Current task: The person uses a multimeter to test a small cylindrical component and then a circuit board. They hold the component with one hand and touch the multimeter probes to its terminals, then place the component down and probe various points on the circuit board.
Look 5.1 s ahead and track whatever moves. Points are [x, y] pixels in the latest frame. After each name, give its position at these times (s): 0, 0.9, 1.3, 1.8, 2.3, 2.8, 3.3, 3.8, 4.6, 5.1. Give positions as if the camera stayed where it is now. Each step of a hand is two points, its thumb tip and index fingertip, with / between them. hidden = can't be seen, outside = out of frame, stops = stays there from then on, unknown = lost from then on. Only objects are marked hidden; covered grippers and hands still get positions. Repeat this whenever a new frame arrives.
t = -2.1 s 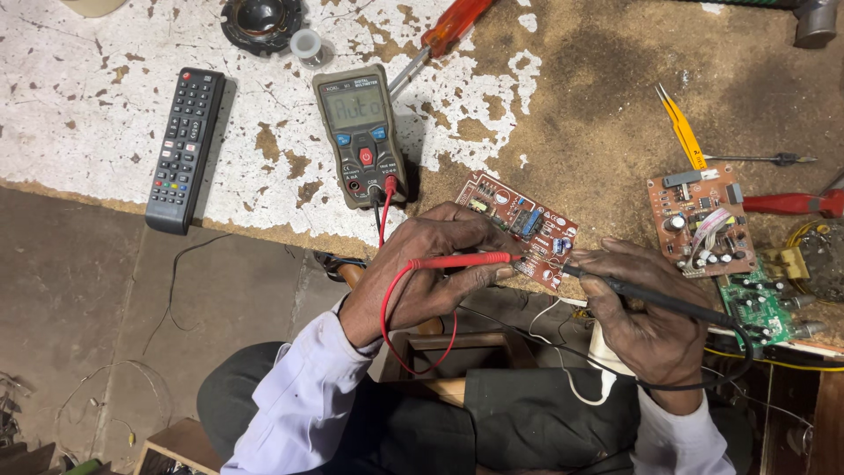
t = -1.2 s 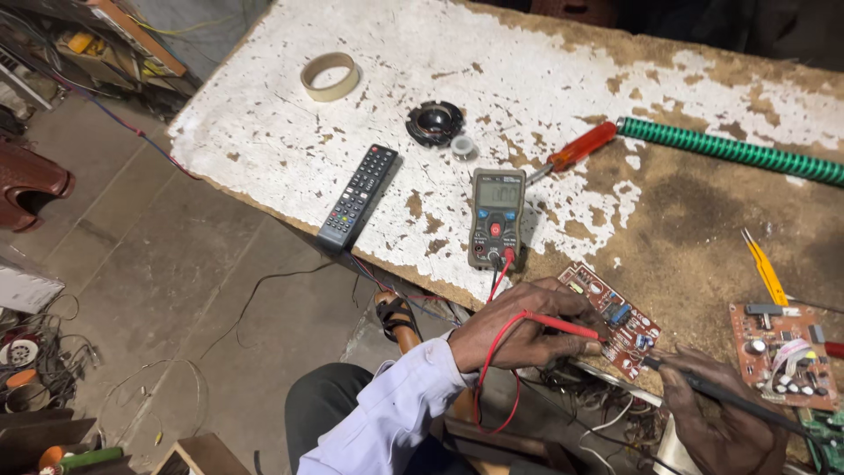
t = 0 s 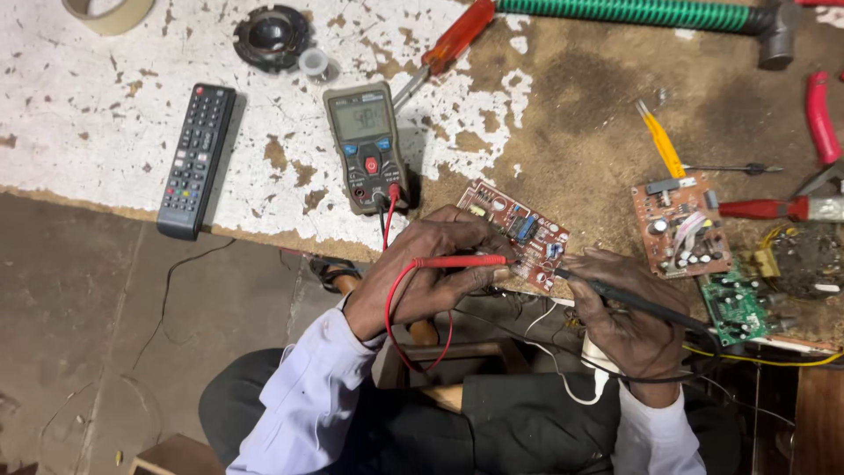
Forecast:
red multimeter probe: [466, 261] [478, 262] [483, 259] [470, 252] [474, 248] [476, 248] [496, 246] [497, 245] [499, 244] [489, 239]
black multimeter probe: [630, 300] [634, 286] [644, 283] [640, 299] [634, 297] [635, 293] [654, 274] stops
reddish-brown circuit board with blue component: [516, 232] [517, 244] [523, 239] [521, 230] [522, 228] [522, 227] [531, 232] [531, 233] [533, 231] [536, 239]
left hand: [498, 279]/[506, 255] [508, 289]/[507, 261] [509, 281]/[516, 249] [508, 272]/[514, 247] [510, 270]/[516, 244] [512, 269]/[513, 243] [521, 269]/[523, 238] [525, 268]/[525, 240] [529, 269]/[525, 236] [522, 267]/[526, 235]
right hand: [573, 280]/[578, 267] [589, 278]/[595, 261] [598, 272]/[603, 259] [579, 275]/[584, 265] [579, 277]/[586, 263] [581, 276]/[589, 260] [602, 264]/[609, 254] [603, 262]/[611, 253] [603, 260]/[613, 248] [614, 257]/[608, 250]

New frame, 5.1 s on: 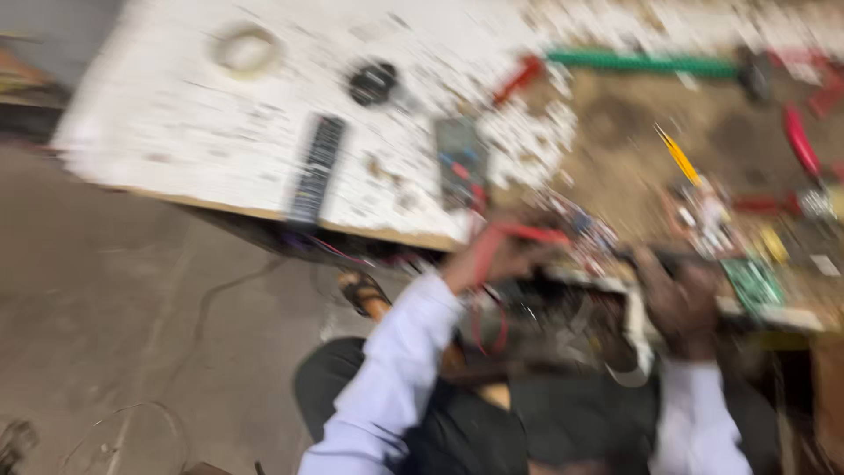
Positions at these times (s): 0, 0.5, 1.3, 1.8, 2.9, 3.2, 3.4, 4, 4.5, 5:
black multimeter probe: [673, 260] [669, 270] [668, 270] [666, 269] [662, 275] stops
left hand: [569, 252]/[568, 230] [565, 260]/[558, 247] [563, 261]/[557, 247] [559, 262]/[550, 244] [556, 258]/[553, 240] stops
right hand: [637, 253]/[631, 248] [624, 263]/[626, 258] [623, 267]/[626, 259] [625, 268]/[625, 257] [626, 276]/[624, 261] stops

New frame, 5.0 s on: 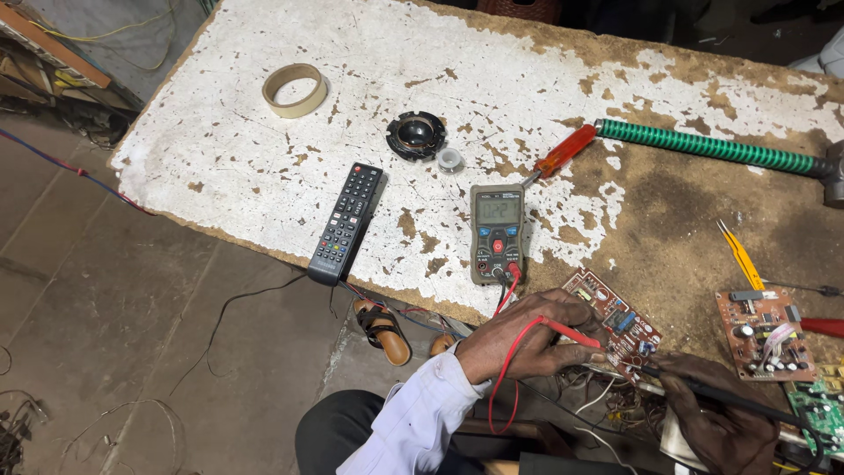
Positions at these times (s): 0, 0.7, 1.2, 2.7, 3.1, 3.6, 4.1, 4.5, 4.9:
red multimeter probe: [572, 334] [573, 332] [574, 332] [568, 322] [555, 293] [554, 294] [531, 322] [547, 346] [547, 348]
black multimeter probe: [712, 392] [714, 391] [717, 393] [667, 386] [758, 397] [686, 379] [671, 377] stops
left hand: [597, 362]/[599, 335] [595, 360]/[598, 337] [595, 358]/[596, 336] [604, 348]/[601, 332] [602, 309]/[597, 300] [601, 310]/[595, 301] [571, 327]/[565, 309] [573, 337]/[569, 316] [574, 339]/[570, 319]
right hand: [672, 381]/[673, 364] [671, 380]/[675, 362] [673, 383]/[676, 363] [624, 381]/[657, 360] [781, 422]/[745, 359] [634, 361]/[643, 340] [620, 350]/[624, 335] stops

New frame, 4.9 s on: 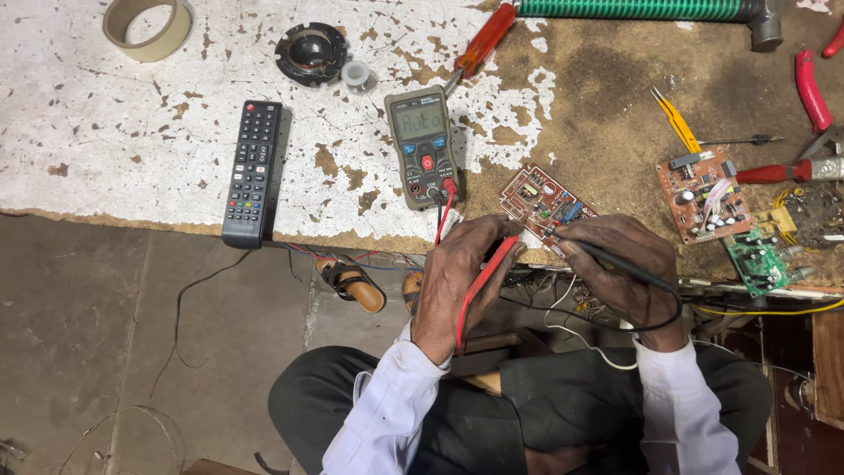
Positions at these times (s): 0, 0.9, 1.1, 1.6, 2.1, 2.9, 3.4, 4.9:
red multimeter probe: [492, 265] [491, 266] [493, 265] [494, 265] [493, 264] [490, 265] [489, 263] [496, 223]
black multimeter probe: [615, 261] [611, 250] [623, 253] [618, 256] [617, 255] [619, 253] [616, 248] [620, 185]
left hand: [517, 249]/[509, 230] [513, 249]/[495, 227] [517, 247]/[503, 228] [518, 247]/[505, 232] [516, 246]/[501, 225] [514, 248]/[498, 238] [512, 248]/[500, 236] [524, 219]/[513, 203]
right hand: [565, 246]/[566, 230] [567, 242]/[567, 223] [570, 245]/[570, 225] [569, 247]/[568, 226] [568, 246]/[569, 228] [569, 245]/[567, 225] [571, 243]/[568, 223] [569, 194]/[563, 182]

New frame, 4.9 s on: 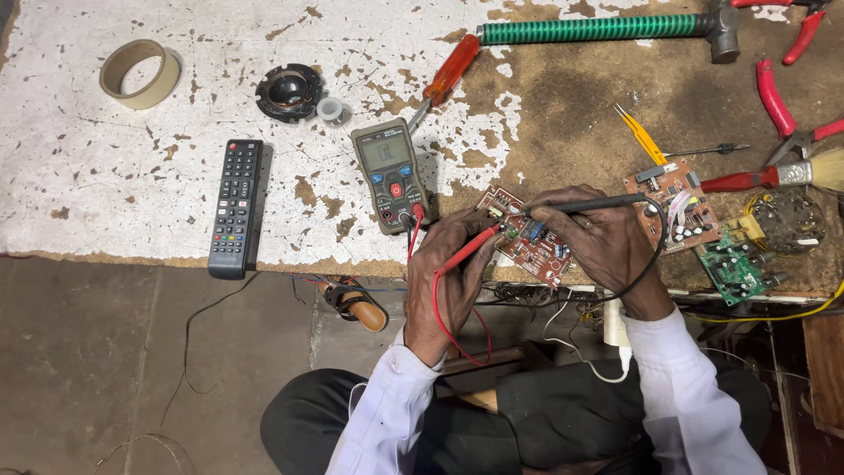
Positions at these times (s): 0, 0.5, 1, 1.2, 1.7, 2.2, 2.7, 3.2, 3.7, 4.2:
black multimeter probe: [589, 205] [591, 204] [593, 204] [623, 226] [584, 252] [584, 255] [583, 255] [570, 252] [573, 252] [581, 252]
right hand: [541, 216]/[536, 203] [542, 217]/[535, 202] [551, 215]/[542, 200] [569, 219]/[565, 212] [533, 244]/[535, 234] [533, 242]/[534, 232] [538, 251]/[539, 233] [529, 247]/[532, 233] stops

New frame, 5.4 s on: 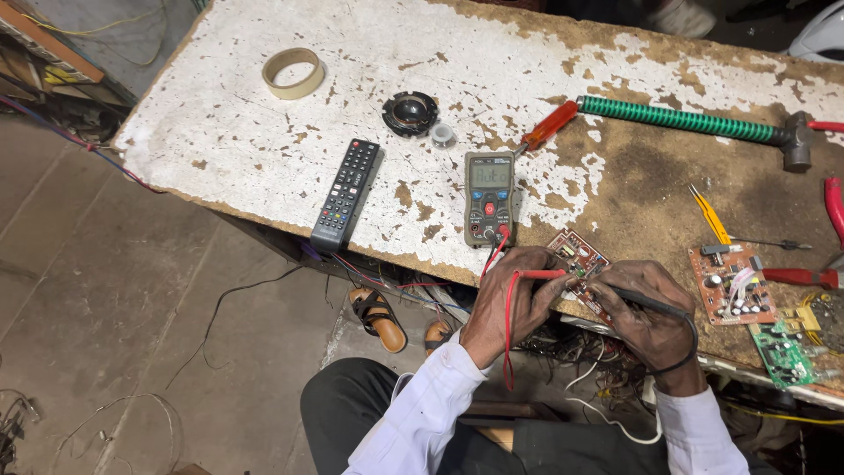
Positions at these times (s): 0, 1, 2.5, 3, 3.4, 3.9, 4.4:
red multimeter probe: [542, 274] [539, 274] [547, 284] [551, 283] [561, 302] [560, 312] [563, 311]
black multimeter probe: [637, 298] [643, 302] [648, 324] [648, 320] [631, 322] [614, 315] [610, 317]
reddish-brown circuit board with blue component: [584, 269] [587, 264] [600, 274] [610, 272] [630, 268] [627, 265] [603, 262]
left hand: [567, 280]/[554, 270] [564, 279]/[556, 267] [581, 292]/[569, 272] [585, 289]/[588, 267] [594, 298]/[602, 275] [592, 312]/[595, 280] [591, 306]/[586, 280]
right hand: [599, 289]/[598, 274] [595, 291]/[597, 273] [606, 336]/[643, 284] [613, 327]/[650, 287] [608, 317]/[634, 289] [627, 321]/[621, 282] [626, 313]/[616, 283]

